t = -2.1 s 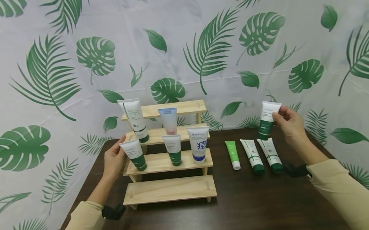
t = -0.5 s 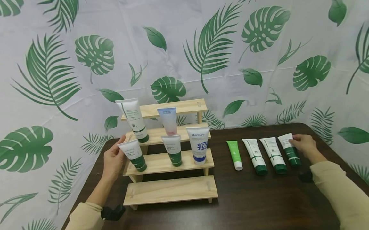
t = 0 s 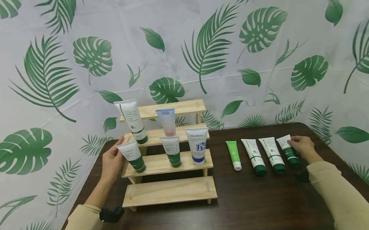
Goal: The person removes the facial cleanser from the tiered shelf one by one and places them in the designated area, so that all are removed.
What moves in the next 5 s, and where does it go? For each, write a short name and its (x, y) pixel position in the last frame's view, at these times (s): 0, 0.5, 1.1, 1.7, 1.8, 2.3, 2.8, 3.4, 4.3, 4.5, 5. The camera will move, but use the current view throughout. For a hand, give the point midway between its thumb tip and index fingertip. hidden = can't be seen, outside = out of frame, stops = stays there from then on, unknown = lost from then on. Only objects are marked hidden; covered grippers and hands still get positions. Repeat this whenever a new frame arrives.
pale blue and pink tube: (167, 121) (167, 121) (167, 121) (167, 121) (167, 121) (167, 121) (167, 121) (167, 121) (169, 121) (173, 119) (195, 110)
right hand: (293, 141) (295, 142) (297, 142) (270, 110) (256, 103) (208, 98) (184, 105) (173, 112) (173, 113) (176, 111) (201, 103)

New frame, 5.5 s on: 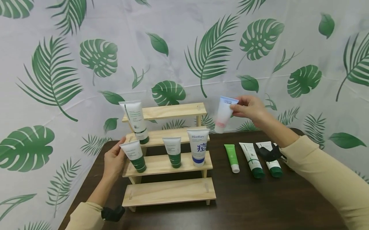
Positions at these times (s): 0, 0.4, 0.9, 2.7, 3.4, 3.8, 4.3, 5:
pale blue and pink tube: (224, 114) (253, 121) (277, 128) (306, 148) (302, 151) stops
right hand: (233, 105) (261, 113) (285, 121) (311, 140) (306, 142) (306, 142) (307, 143) (309, 140)

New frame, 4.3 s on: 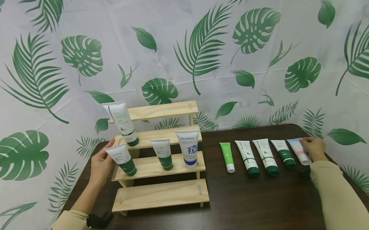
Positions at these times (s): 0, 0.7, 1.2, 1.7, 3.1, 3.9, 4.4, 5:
tall white tube with green cap: (123, 123) (123, 123) (123, 123) (123, 123) (123, 123) (123, 123) (124, 121) (144, 112)
right hand: (305, 140) (308, 137) (270, 106) (212, 93) (129, 110) (124, 114) (126, 112) (147, 102)

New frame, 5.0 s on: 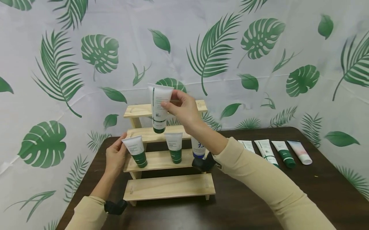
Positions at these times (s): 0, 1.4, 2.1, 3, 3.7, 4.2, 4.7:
tall white tube with green cap: (160, 109) (245, 147) (248, 192) (248, 203) stops
right hand: (165, 99) (249, 136) (249, 175) (246, 188) (248, 189) (253, 181) (237, 148)

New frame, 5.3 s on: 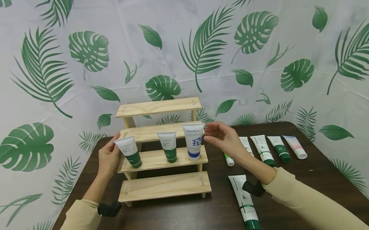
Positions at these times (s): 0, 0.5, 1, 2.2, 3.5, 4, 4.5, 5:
white and blue Hankey tube: (194, 141) (194, 140) (193, 140) (248, 149) (266, 196) (267, 197) (268, 197) (270, 203)
right hand: (207, 132) (200, 130) (199, 133) (254, 138) (265, 180) (265, 180) (266, 180) (269, 174)

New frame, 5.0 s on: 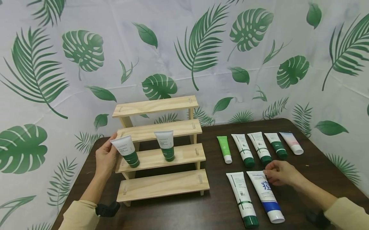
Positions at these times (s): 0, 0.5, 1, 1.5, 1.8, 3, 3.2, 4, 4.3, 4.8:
short white and dark green tube: (165, 146) (165, 146) (165, 146) (165, 146) (166, 146) (193, 137) (212, 137) (279, 169) (284, 183) (283, 188)
right hand: (266, 171) (240, 144) (201, 134) (178, 136) (173, 136) (199, 130) (219, 129) (283, 157) (286, 169) (284, 174)

